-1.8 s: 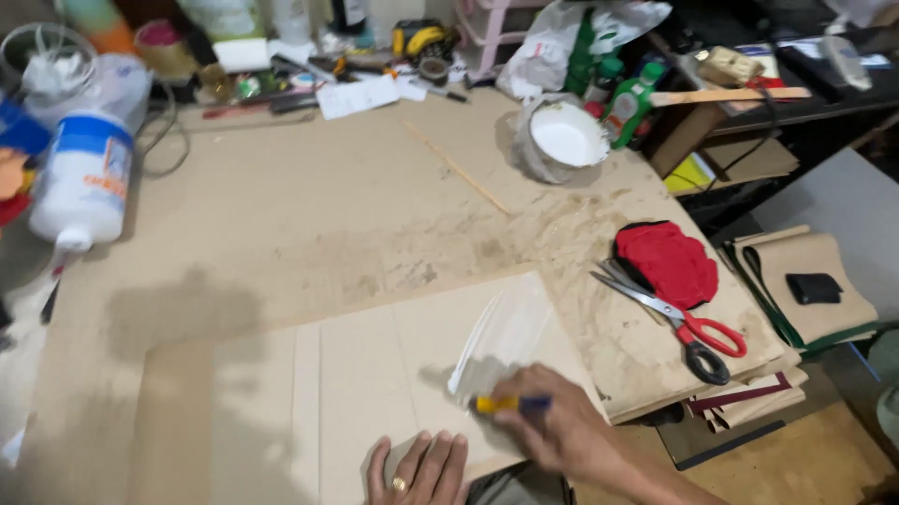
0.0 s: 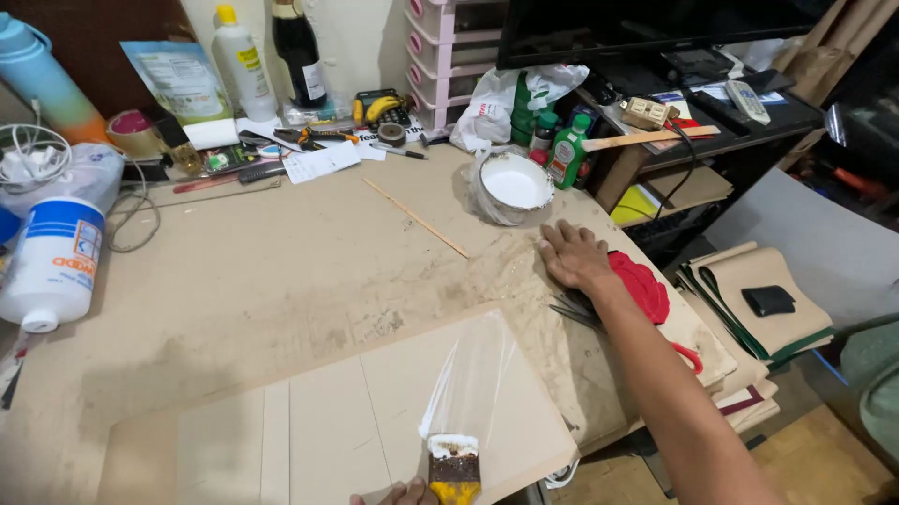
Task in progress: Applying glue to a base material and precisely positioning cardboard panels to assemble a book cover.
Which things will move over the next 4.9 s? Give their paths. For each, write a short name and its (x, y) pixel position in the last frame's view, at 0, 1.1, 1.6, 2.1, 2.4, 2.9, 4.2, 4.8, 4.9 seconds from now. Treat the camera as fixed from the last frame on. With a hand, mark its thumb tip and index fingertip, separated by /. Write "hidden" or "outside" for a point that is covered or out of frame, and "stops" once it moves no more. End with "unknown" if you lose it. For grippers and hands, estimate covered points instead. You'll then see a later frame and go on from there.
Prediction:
yellow and blue paintbrush: (454, 480) outside (440, 386) (469, 423) (465, 316) (416, 336) (470, 325) (375, 328) (380, 325)
left hand: (447, 499)/(427, 494) outside/(440, 486) outside/(433, 490) outside/(433, 486) outside outside stops
right hand: (543, 241)/(544, 228) outside/(432, 492) (435, 404)/(430, 406) (468, 428)/(455, 423) (459, 339)/(455, 327) (411, 362)/(406, 353) (461, 337)/(463, 335) (371, 351)/(371, 345) (378, 350)/(374, 333)

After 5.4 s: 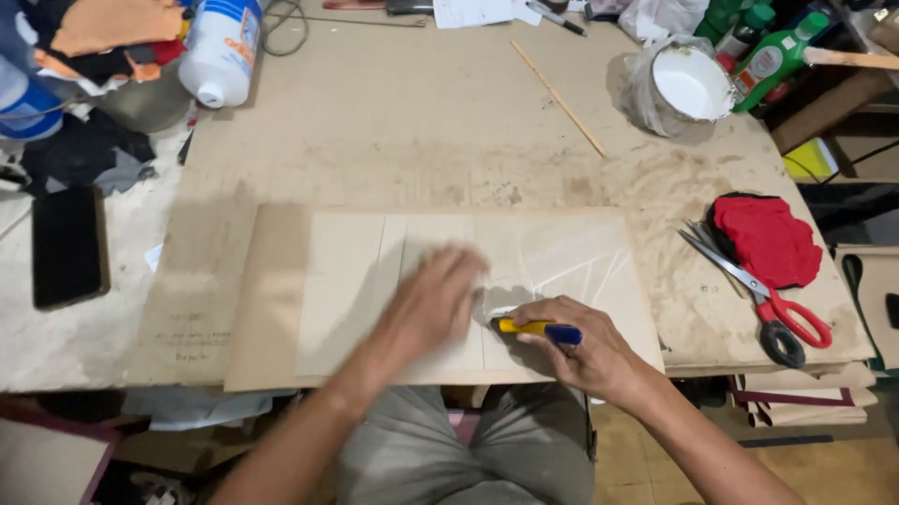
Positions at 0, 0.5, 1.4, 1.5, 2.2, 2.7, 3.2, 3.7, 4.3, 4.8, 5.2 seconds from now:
yellow and blue paintbrush: (528, 327) (539, 299) (587, 368) (624, 302) (608, 239) (668, 242) (702, 349) (654, 220) (662, 340) (530, 377) (632, 243)
left hand: (467, 291)/(482, 274) (459, 243)/(477, 239) (461, 243)/(478, 237) (474, 246)/(479, 240) (521, 298)/(481, 233) (515, 302)/(485, 229) (513, 301)/(484, 230) (521, 304)/(481, 227) (513, 298)/(484, 227) (509, 298)/(484, 224) (521, 300)/(486, 231)
right hand: (522, 333)/(516, 320) (528, 316)/(522, 303) (583, 358)/(567, 354) (603, 305)/(588, 304) (598, 249)/(588, 251) (657, 244)/(639, 251) (681, 346)/(663, 347) (640, 225)/(633, 223) (650, 350)/(650, 344) (542, 376)/(538, 361) (607, 262)/(604, 258)

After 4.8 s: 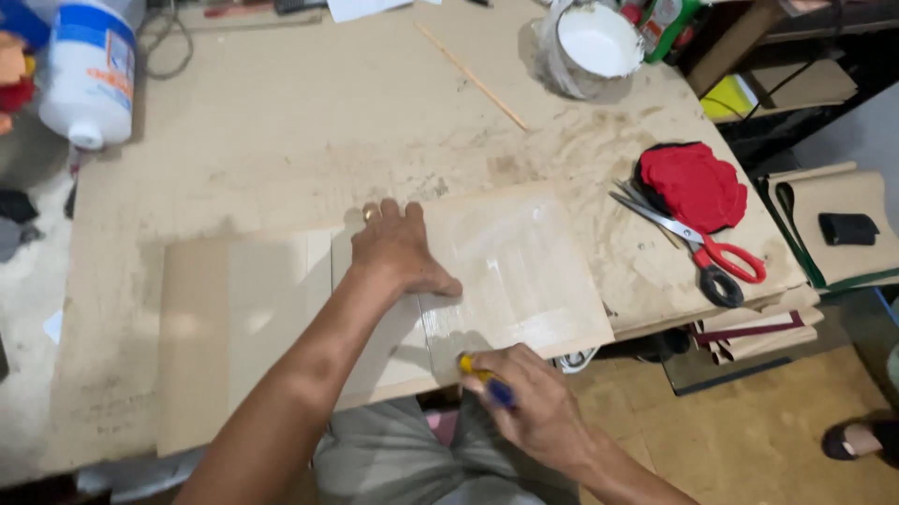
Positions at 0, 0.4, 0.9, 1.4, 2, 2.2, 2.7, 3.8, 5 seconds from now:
yellow and blue paintbrush: (482, 377) (561, 222) (597, 260) (597, 335) (494, 253) (474, 182) (649, 212) (655, 330) (655, 336)
left hand: (451, 300)/(415, 227) (462, 300)/(417, 234) (474, 307)/(415, 231) (464, 302)/(416, 231) (465, 301)/(413, 251) (459, 294)/(413, 250) (466, 297)/(414, 218) (452, 294)/(422, 221) (442, 291)/(424, 226)
right hand: (493, 375)/(489, 359) (540, 245)/(539, 241) (591, 270)/(587, 258) (584, 353)/(577, 340) (488, 269)/(485, 255) (465, 216)/(460, 195) (639, 213)/(629, 208) (654, 317)/(637, 325) (658, 323)/(639, 333)

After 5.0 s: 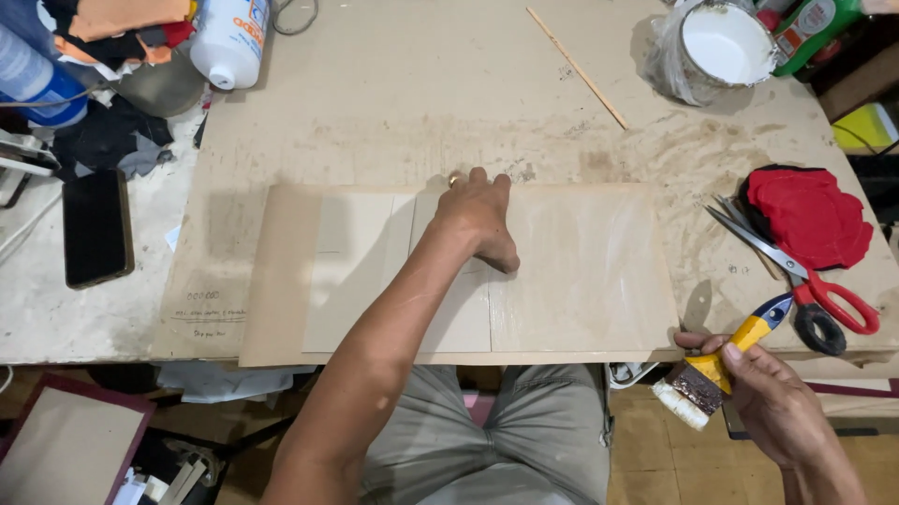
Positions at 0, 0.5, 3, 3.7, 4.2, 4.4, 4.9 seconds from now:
yellow and blue paintbrush: (722, 359) (717, 358) hidden (558, 311) (546, 222) (601, 226) (681, 325)
left hand: (506, 269)/(499, 203) (509, 276)/(503, 195) (283, 307)/(276, 282) (517, 390)/(511, 354) (544, 378)/(513, 339) (541, 375)/(522, 341) (541, 390)/(525, 340)

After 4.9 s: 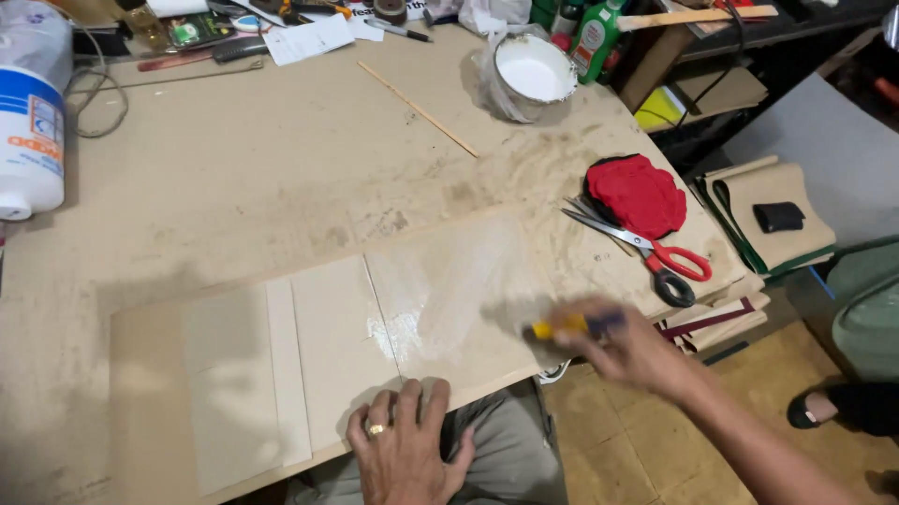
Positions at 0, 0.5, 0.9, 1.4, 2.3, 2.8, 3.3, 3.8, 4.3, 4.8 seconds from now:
yellow and blue paintbrush: (567, 327) (542, 351) (588, 281) (529, 294) (249, 270) (253, 272) (427, 238) (540, 286) (444, 291) (282, 254)
narrow cardboard spine strip: (287, 372) (287, 372) (287, 372) (287, 372) (287, 372) (287, 372) (275, 363) (281, 448) (326, 390) (318, 388)
left hand: (468, 431)/(438, 388) (442, 454)/(404, 373) (203, 413)/(159, 388) (209, 416)/(179, 386) (313, 460)/(297, 458) (305, 438)/(307, 454) (302, 435)/(271, 402) (233, 373)/(219, 346) (351, 420)/(329, 421) (353, 447)/(329, 436)
right hand: (563, 336)/(551, 316) (532, 363)/(530, 346) (570, 292)/(572, 281) (513, 312)/(515, 299) (247, 294)/(248, 281) (251, 303)/(256, 299) (418, 251)/(417, 225) (532, 284)/(532, 280) (432, 313)/(435, 285) (279, 279)/(282, 267)

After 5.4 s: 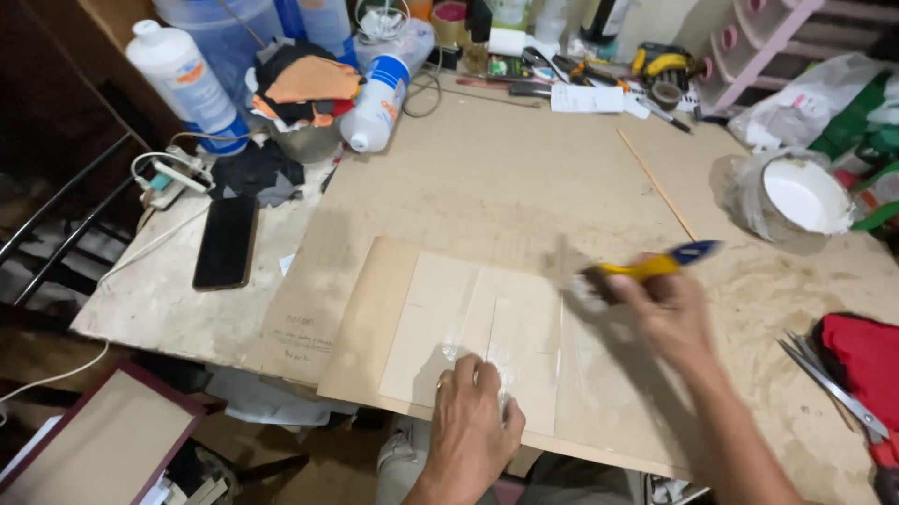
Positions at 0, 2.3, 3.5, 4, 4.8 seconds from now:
yellow and blue paintbrush: (639, 271) (892, 205) (415, 386) (421, 306) (425, 219)
narrow cardboard spine strip: (500, 362) (312, 311) stops
left hand: (508, 401)/(492, 381) (475, 410)/(463, 379) (444, 416)/(449, 409) (445, 397)/(451, 395) (449, 404)/(453, 399)
right hand: (616, 279)/(621, 276) (881, 205)/(896, 206) (409, 396)/(407, 372) (418, 317)/(429, 343) (420, 231)/(422, 228)

